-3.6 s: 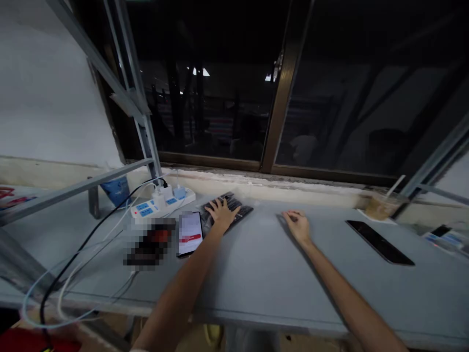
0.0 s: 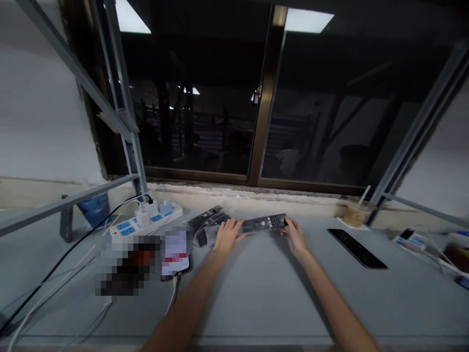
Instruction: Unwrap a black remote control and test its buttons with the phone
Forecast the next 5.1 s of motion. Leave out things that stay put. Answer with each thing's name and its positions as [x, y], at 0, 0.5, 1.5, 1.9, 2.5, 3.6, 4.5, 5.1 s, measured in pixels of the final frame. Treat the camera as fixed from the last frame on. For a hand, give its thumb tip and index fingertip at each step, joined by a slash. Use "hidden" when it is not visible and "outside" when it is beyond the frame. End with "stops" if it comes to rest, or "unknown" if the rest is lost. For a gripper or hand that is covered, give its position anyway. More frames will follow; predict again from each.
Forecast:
black remote control: [264, 223] [265, 227] [256, 225] stops
black remote control: [210, 231] [210, 231] [210, 231] [210, 231] [210, 231] [214, 230] [216, 229] [244, 229]
clear plastic sleeve: [236, 230] [238, 220] [243, 234] [258, 233] [276, 213] hidden hidden hidden
clear plastic sleeve: [210, 231] [210, 231] [210, 231] [210, 231] [210, 231] [214, 230] [216, 229] [247, 229]
left hand: [246, 234]/[245, 221] [237, 223]/[236, 213] [256, 239]/[256, 228] [244, 240]/[246, 231] [245, 234]/[238, 218] [230, 230]/[224, 218] [225, 227]/[221, 215] [247, 234]/[249, 220]
right hand: [286, 218]/[282, 218] [284, 223]/[282, 226] [264, 230]/[263, 222] [275, 223]/[275, 219] [289, 221]/[282, 216] unknown

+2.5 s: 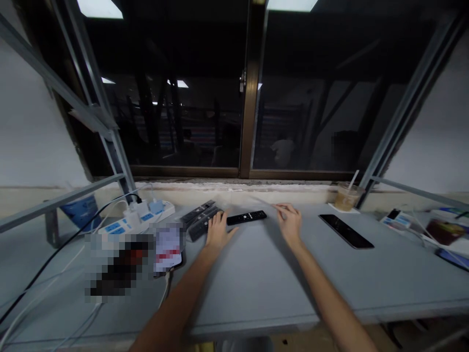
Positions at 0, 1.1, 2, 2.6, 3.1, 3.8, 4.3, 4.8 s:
black remote control: [204, 224] [204, 224] [206, 224] [232, 221] [231, 222] [235, 223] [236, 224] [244, 222]
clear plastic sleeve: [204, 224] [204, 224] [206, 224] [236, 220] stops
left hand: [237, 226]/[229, 211] [222, 223]/[216, 212] [216, 221]/[213, 210] [238, 226]/[240, 212] [237, 228]/[240, 214] [239, 230]/[247, 216] [240, 231]/[247, 217] [232, 227]/[242, 214]

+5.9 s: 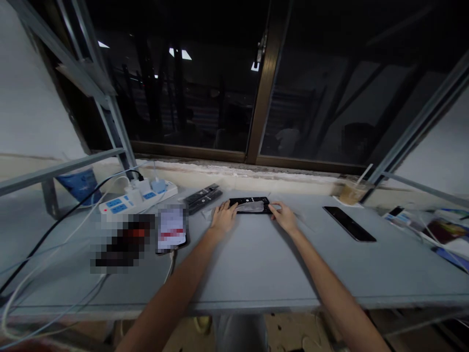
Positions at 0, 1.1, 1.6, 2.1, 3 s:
clear plastic sleeve: [238, 208] [251, 207] [293, 208] [281, 208] [281, 208]
left hand: [235, 211]/[237, 204] [244, 209]/[244, 200] [244, 213]/[244, 200] unknown
right hand: [270, 206]/[272, 203] [260, 210]/[257, 200] [301, 208]/[300, 202] [175, 241]/[167, 224] [105, 298]/[110, 251]

